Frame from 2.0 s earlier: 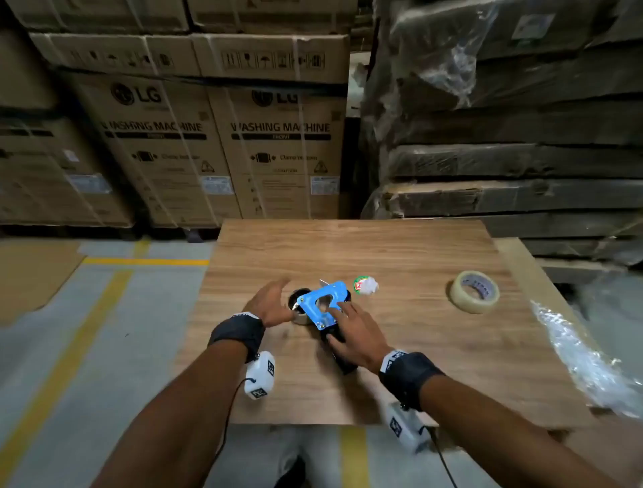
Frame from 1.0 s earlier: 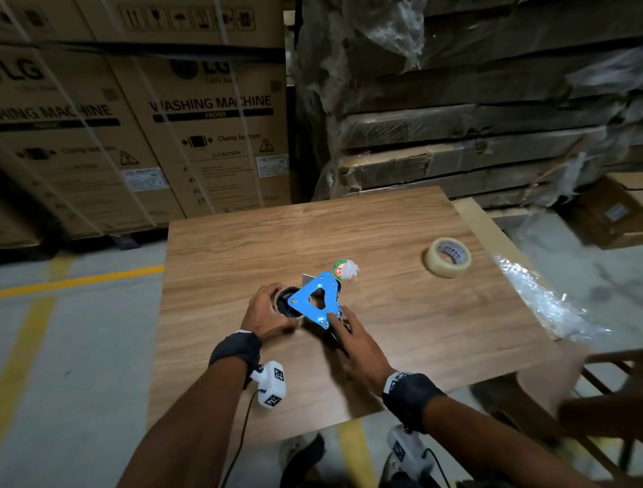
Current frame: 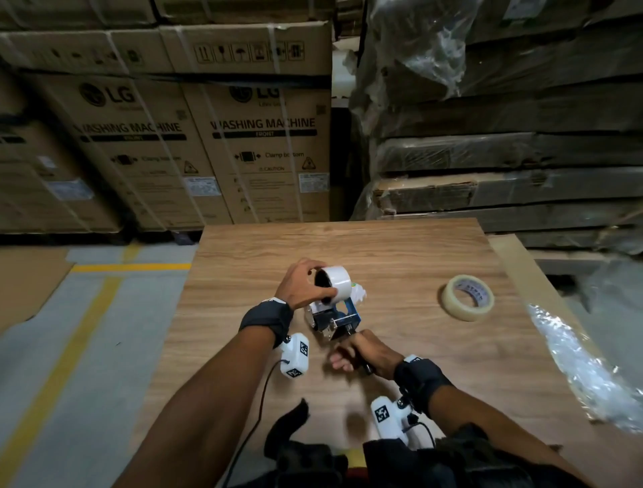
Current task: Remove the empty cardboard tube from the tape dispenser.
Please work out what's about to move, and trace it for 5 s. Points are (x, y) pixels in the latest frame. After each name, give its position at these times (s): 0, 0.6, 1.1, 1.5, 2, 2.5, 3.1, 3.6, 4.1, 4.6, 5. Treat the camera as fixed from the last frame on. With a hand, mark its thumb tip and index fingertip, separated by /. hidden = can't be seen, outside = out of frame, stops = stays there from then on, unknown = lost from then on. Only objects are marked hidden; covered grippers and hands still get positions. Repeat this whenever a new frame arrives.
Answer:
blue tape dispenser with black handle: (337, 317) (355, 311) (358, 323) (359, 325) (359, 323) (359, 327) (362, 337) stops
empty cardboard tape tube: (336, 283) (363, 283) (363, 296) (364, 297) (362, 297) (361, 298) (373, 307) (367, 306) stops
left hand: (336, 292)/(328, 270) (332, 295)/(321, 275) (331, 313)/(330, 299) (334, 312)/(333, 304) (342, 282)/(338, 270) (352, 293)/(348, 289) (363, 297)/(362, 303) (356, 296)/(354, 298) stops
right hand: (348, 352)/(338, 355) (367, 347)/(349, 344) (370, 355)/(346, 357) (383, 352)/(362, 352) (407, 302)/(399, 307) (371, 292)/(364, 280) (388, 306)/(383, 296) (380, 303)/(372, 291) (374, 302)/(369, 295) (379, 301)/(371, 292) (379, 302)/(367, 291)

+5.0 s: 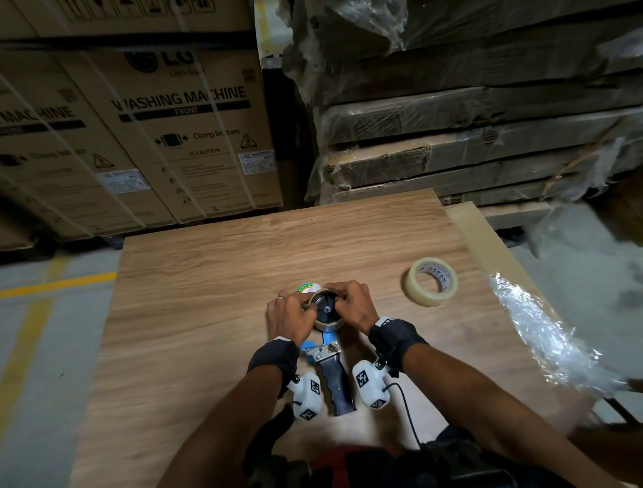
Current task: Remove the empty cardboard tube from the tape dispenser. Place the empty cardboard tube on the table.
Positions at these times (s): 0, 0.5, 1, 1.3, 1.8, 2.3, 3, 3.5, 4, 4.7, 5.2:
empty cardboard tape tube: (327, 311) (330, 314) (329, 314) (332, 317) (332, 318) (335, 318) (335, 318) (335, 316) (337, 313) (373, 273) (406, 235)
left hand: (313, 306)/(310, 296) (318, 311)/(320, 290) (318, 314)/(321, 289) (321, 314)/(324, 294) (320, 314)/(323, 287) (320, 316)/(325, 290) (321, 316)/(326, 295) (318, 324)/(320, 291) (321, 330)/(320, 291) (326, 331)/(328, 307) (324, 331)/(326, 304)
right hand: (338, 306)/(325, 292) (349, 312)/(329, 291) (344, 310)/(328, 292) (352, 316)/(335, 296) (350, 314)/(335, 296) (349, 317)/(334, 297) (352, 318)/(336, 294) (327, 336)/(337, 293) (332, 334)/(338, 297) (366, 292)/(381, 253) (398, 242)/(416, 218)

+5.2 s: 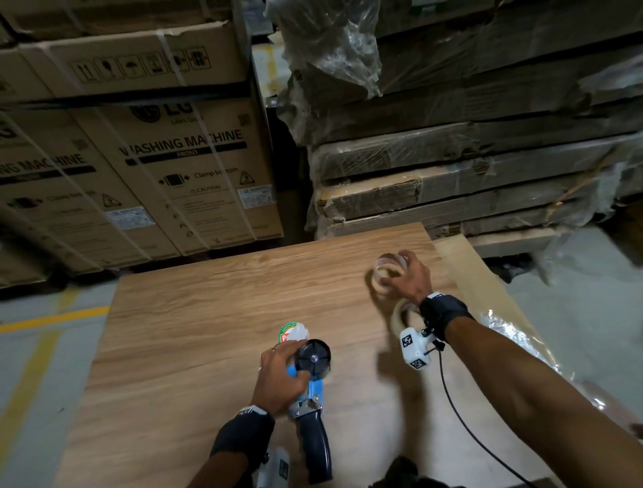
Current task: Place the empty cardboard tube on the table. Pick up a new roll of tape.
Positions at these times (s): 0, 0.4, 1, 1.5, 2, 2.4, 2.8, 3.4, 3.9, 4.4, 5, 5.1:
blue tape dispenser with black handle: (306, 398) (309, 397) (308, 398) (304, 403) (297, 408) (299, 403) (293, 409) (288, 415) (300, 409) (304, 400) (301, 384) (302, 382)
full roll of clear tape: (408, 320) (408, 320) (408, 320) (408, 335) stops
left hand: (301, 377)/(306, 346) (300, 376)/(305, 345) (304, 376)/(306, 346) (286, 389)/(294, 358) (263, 410)/(267, 374) (252, 419)/(252, 392) (242, 429)/(246, 405) (246, 410)/(252, 412) (275, 393)/(280, 397) (280, 388)/(282, 387) (270, 376)/(277, 377) (271, 376)/(277, 379)
right hand: (380, 281)/(400, 256) (383, 276)/(402, 253) (397, 308)/(413, 289) (396, 351)/(416, 305) (330, 391)/(342, 375) (293, 443)/(311, 417) (289, 444)/(291, 449) (287, 436)/(286, 444) (296, 438)/(298, 451) (299, 424)/(302, 431) (293, 410)/(296, 417) (293, 408)/(295, 413)

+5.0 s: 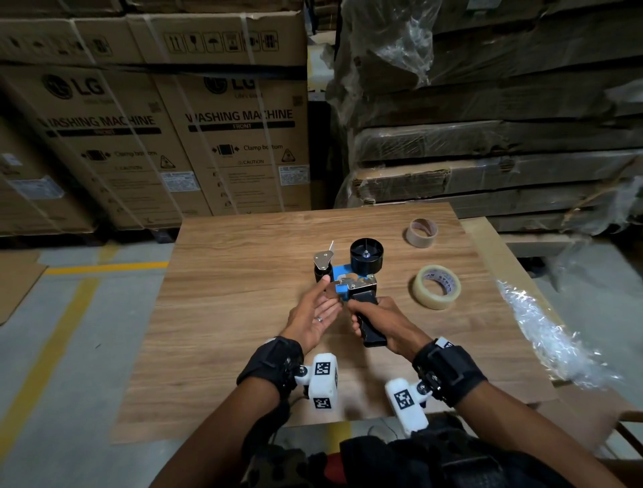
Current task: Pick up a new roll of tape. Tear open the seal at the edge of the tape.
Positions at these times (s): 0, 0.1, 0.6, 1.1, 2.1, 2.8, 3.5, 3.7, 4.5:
blue tape dispenser with black handle: (357, 287) (357, 286) (356, 283) (347, 292) (347, 306) (354, 306) (351, 311) stops
full roll of clear tape: (436, 287) (436, 287) (436, 287) (436, 287) (436, 287) (433, 283) (387, 268) (383, 270) (372, 283)
left hand: (331, 280)/(330, 291) (331, 281)/(330, 292) (330, 281)/(331, 288) (298, 286)/(307, 294) (331, 284)/(335, 287) (373, 279)/(375, 281) (381, 255)/(380, 257) (379, 262)/(374, 249) (379, 292)/(368, 261)
right hand: (347, 307)/(350, 311) (347, 306)/(348, 309) (344, 300)/(344, 303) (338, 312)/(340, 314) (363, 303)/(374, 327) (423, 290)/(425, 289) (395, 254)/(389, 274) (392, 247)/(379, 268) (379, 273)/(372, 282)

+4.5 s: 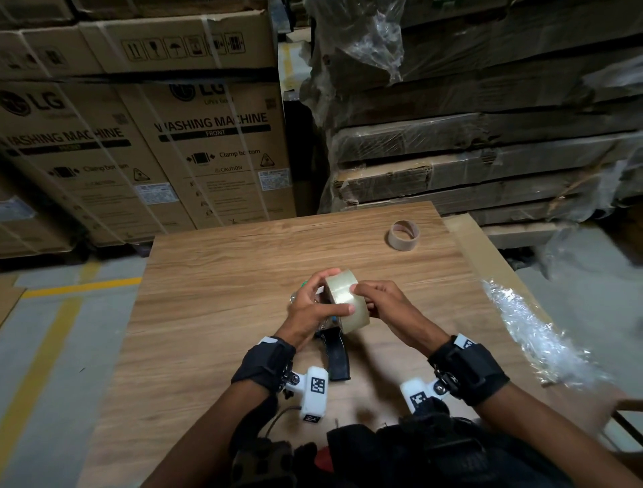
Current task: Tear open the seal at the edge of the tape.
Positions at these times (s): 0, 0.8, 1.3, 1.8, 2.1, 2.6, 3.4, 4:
full roll of clear tape: (347, 300) (344, 300) (346, 308) (353, 309) (352, 311) (351, 310) (362, 308) (369, 316)
left hand: (354, 310)/(342, 275) (352, 316)/(339, 275) (351, 312)/(345, 290) (363, 328)/(350, 282) (362, 330)/(349, 283) (366, 335)/(349, 285) (359, 303)/(354, 282) (345, 300)/(348, 302)
right hand: (353, 288)/(346, 300) (354, 300)/(353, 270) (354, 302)/(350, 279) (363, 289)/(362, 283) (361, 299)/(358, 296) (356, 294)/(355, 295) (369, 302)/(360, 272) (374, 320)/(357, 281)

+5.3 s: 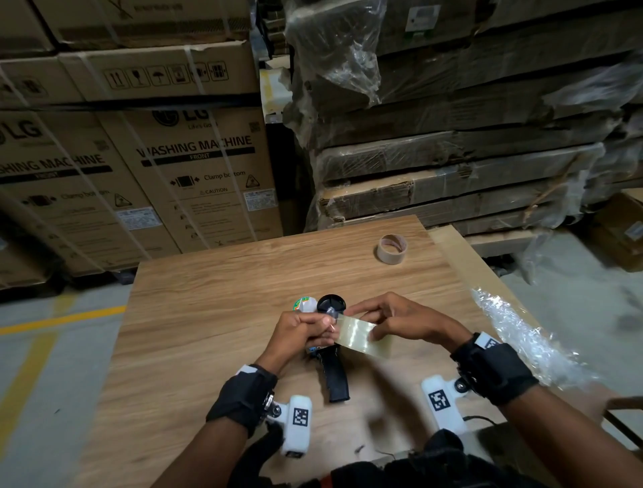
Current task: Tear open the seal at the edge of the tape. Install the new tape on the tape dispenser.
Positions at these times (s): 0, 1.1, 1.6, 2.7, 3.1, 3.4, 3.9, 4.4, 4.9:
full roll of clear tape: (366, 336) (333, 300) (326, 303) stops
left hand: (329, 323)/(335, 324) (298, 314)/(306, 302) (312, 312)/(307, 281) (324, 314)/(315, 283) (320, 317)/(315, 286) (320, 317)/(314, 286) (319, 317)/(317, 284) (321, 317)/(318, 285) (322, 320)/(320, 289)
right hand: (374, 339)/(345, 318) (333, 321)/(323, 275) (328, 325)/(317, 279) (339, 319)/(335, 292) (332, 321)/(333, 292) (333, 320)/(334, 292) (333, 323)/(333, 293) stops

